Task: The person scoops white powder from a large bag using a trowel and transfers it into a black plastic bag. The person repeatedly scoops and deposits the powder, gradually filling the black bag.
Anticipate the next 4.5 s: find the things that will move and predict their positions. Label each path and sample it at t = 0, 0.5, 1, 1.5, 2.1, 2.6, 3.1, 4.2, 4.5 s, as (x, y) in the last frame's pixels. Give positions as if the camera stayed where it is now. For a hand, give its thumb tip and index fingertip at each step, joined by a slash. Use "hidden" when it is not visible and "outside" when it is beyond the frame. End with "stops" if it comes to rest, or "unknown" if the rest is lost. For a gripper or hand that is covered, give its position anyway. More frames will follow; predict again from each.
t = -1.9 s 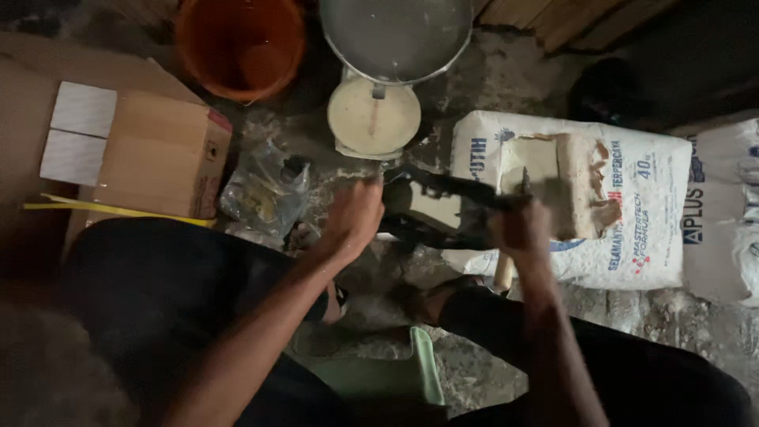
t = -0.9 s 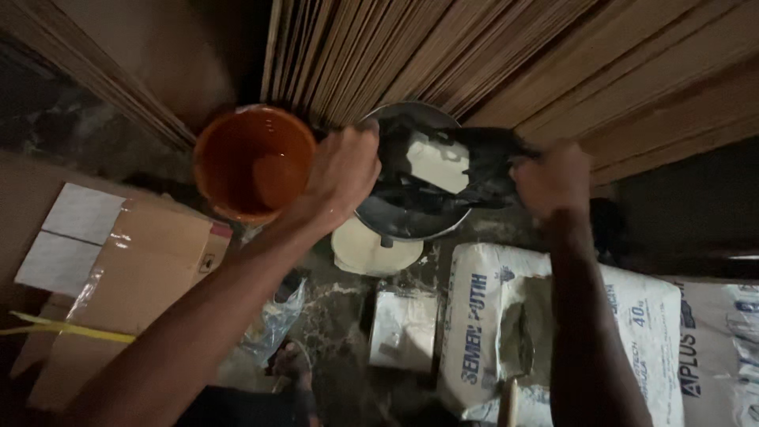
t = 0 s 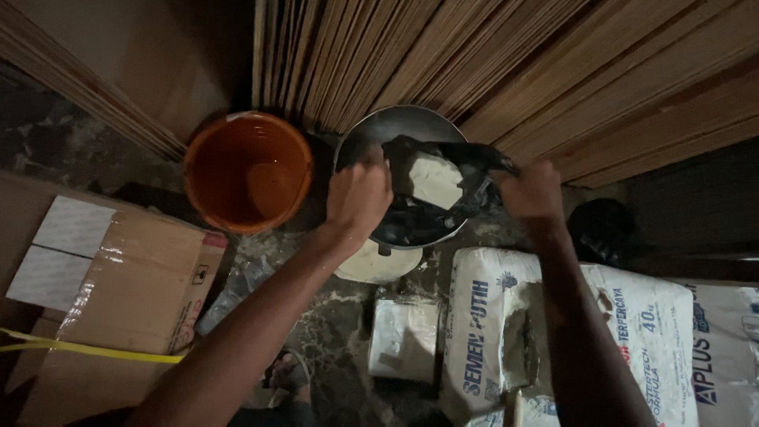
black plastic bag with white powder: (441, 187) (433, 191) (432, 192) (434, 191) (502, 268) (442, 375) (424, 364) (421, 348) (419, 352)
left hand: (386, 165)/(375, 150) (401, 160)/(370, 126) (399, 156)/(369, 124) (380, 174)/(380, 169) (393, 231)/(393, 255) (381, 360)/(379, 345) (387, 336)/(387, 326) (393, 318)/(376, 314) (383, 340)/(372, 333)
right hand: (495, 174)/(509, 184) (477, 166)/(502, 168) (471, 156)/(497, 161) (477, 180)/(500, 197) (600, 252)/(597, 223) (501, 396)/(497, 395) (459, 387)/(455, 385) (452, 355)/(454, 364) (446, 385)/(460, 371)

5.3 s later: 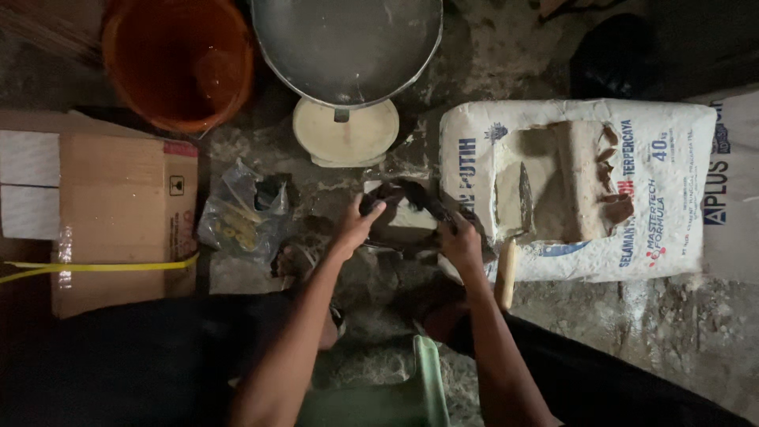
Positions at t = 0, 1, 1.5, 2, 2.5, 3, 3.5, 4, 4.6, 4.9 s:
trowel with wooden handle: (521, 225) (521, 225) (521, 225) (521, 225) (522, 229) (563, 220) (549, 226) (540, 229) (546, 222) (549, 223)
left hand: (384, 199)/(360, 194) (361, 207)/(346, 206) (413, 262)/(415, 253) (392, 246)/(395, 206) (403, 247)/(401, 219) (443, 255)/(447, 222) (458, 238)/(462, 207) (499, 226)/(501, 192) (512, 218)/(512, 183) (525, 217)/(520, 181)
right hand: (436, 222)/(445, 219) (438, 244)/(456, 250) (424, 222)/(419, 195) (417, 254)/(422, 218) (489, 260)/(534, 254) (546, 273)/(559, 253) (532, 251)/(531, 255) (534, 251)/(531, 254) (555, 260)/(543, 259) (562, 267)/(552, 263)

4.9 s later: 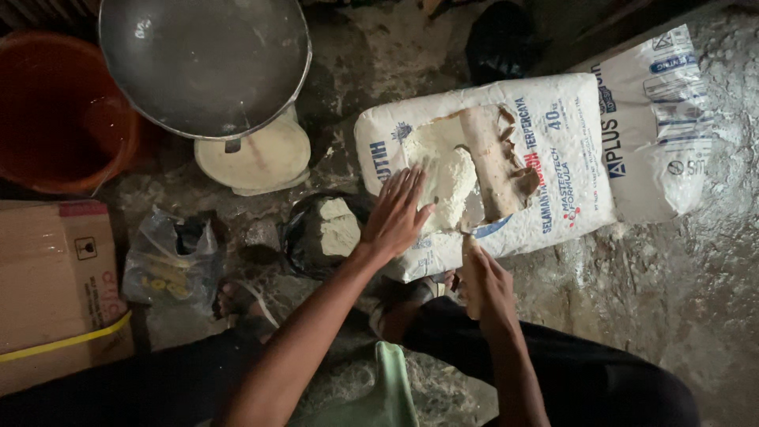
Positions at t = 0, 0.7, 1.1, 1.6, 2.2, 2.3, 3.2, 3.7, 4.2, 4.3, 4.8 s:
trowel with wooden handle: (460, 206) (368, 266) (327, 280) (350, 253) (338, 256) (342, 256) (464, 187) (448, 199) (459, 193) (460, 192) (450, 217)
left hand: (433, 206)/(425, 172) (319, 236)/(310, 203) (303, 254)/(297, 222) (298, 256)/(298, 222) (296, 251)/(301, 221) (294, 252)/(302, 221) (425, 204)/(423, 173) (417, 197)/(412, 167) (420, 194)/(414, 164) (423, 196)/(415, 165) (409, 220)/(395, 181)
right hand: (478, 246)/(473, 243) (395, 319)/(391, 306) (347, 315)/(349, 339) (367, 288)/(367, 280) (343, 312)/(352, 277) (340, 314)/(358, 278) (458, 227)/(465, 219) (446, 232)/(449, 233) (467, 236)/(463, 236) (469, 235)/(467, 233) (463, 275)/(449, 279)

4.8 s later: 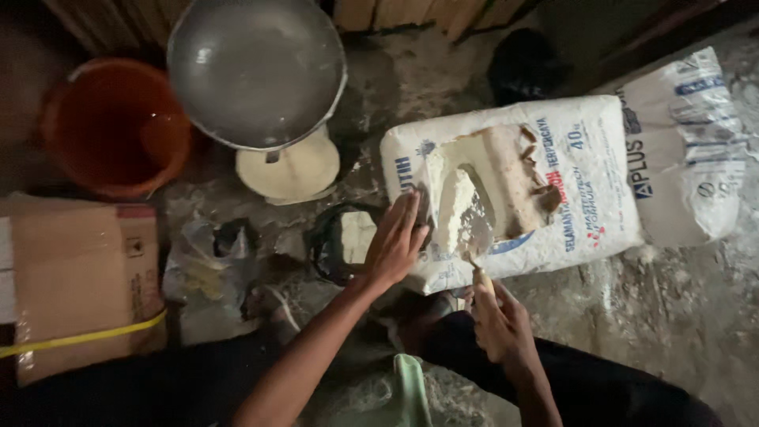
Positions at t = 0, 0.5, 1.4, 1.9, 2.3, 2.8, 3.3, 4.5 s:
trowel with wooden handle: (466, 228) (376, 272) (368, 259) (363, 263) (359, 265) (366, 262) (373, 261) (488, 220)
left hand: (426, 229)/(415, 193) (331, 250)/(318, 221) (327, 258)/(321, 230) (327, 257)/(320, 230) (326, 257)/(322, 230) (336, 285)/(342, 275) (350, 298)/(348, 278) (395, 221)/(388, 191)
right hand: (478, 283)/(464, 287) (404, 326)/(395, 323) (387, 306)/(377, 285) (377, 323)/(382, 284) (376, 333)/(371, 290) (382, 326)/(382, 282) (388, 324)/(388, 286) (490, 294)/(490, 261)

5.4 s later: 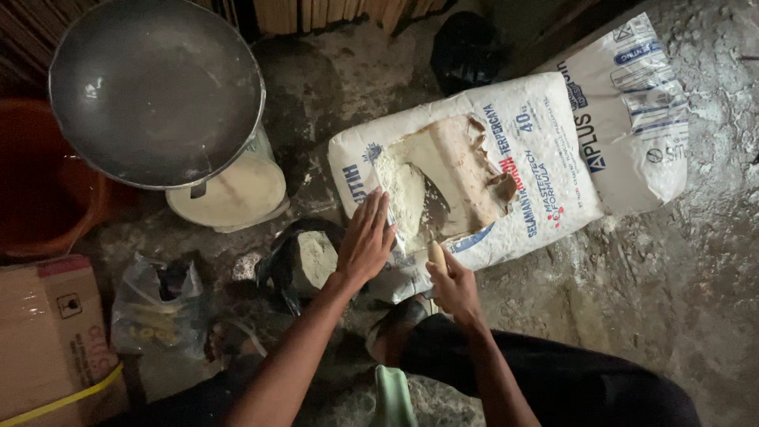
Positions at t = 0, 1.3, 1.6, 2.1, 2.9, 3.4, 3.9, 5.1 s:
trowel with wooden handle: (429, 218) (393, 267) (335, 298) (315, 292) (331, 285) (318, 297) (434, 229) (418, 213)
left hand: (396, 225)/(389, 194) (330, 269)/(315, 237) (287, 280)/(272, 251) (280, 286)/(265, 258) (292, 296)/(272, 270) (291, 287)/(276, 264) (347, 238)/(337, 209) (389, 211)/(381, 183)
right hand: (426, 265)/(437, 248) (421, 335)/(409, 319) (379, 361)/(367, 342) (341, 330)/(337, 321) (351, 337)/(349, 301) (346, 358)/(340, 334) (450, 305)/(444, 291) (427, 247)/(429, 238)

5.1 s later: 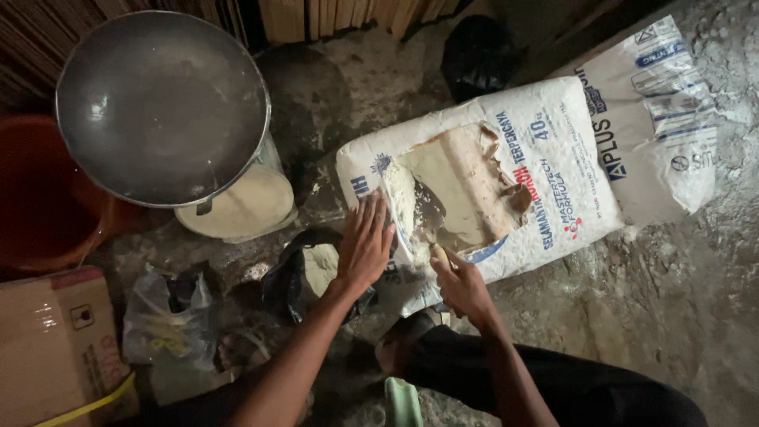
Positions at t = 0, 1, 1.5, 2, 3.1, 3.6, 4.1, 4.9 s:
trowel with wooden handle: (425, 225) (421, 267) (333, 318) (303, 318) (312, 305) (318, 299) (298, 311) (305, 312)
left hand: (394, 226)/(385, 197) (362, 276)/(350, 241) (284, 308)/(264, 273) (273, 303)/(257, 270) (272, 301)/(262, 272) (278, 306)/(273, 276) (286, 310)/(269, 285) (286, 306)/(268, 282)
right hand: (433, 261)/(436, 250) (453, 337)/(441, 322) (377, 375)/(365, 358) (329, 347)/(345, 364) (333, 363)/(343, 368) (333, 357)/(335, 323) (322, 370)/(317, 326) (324, 373)/(323, 325)

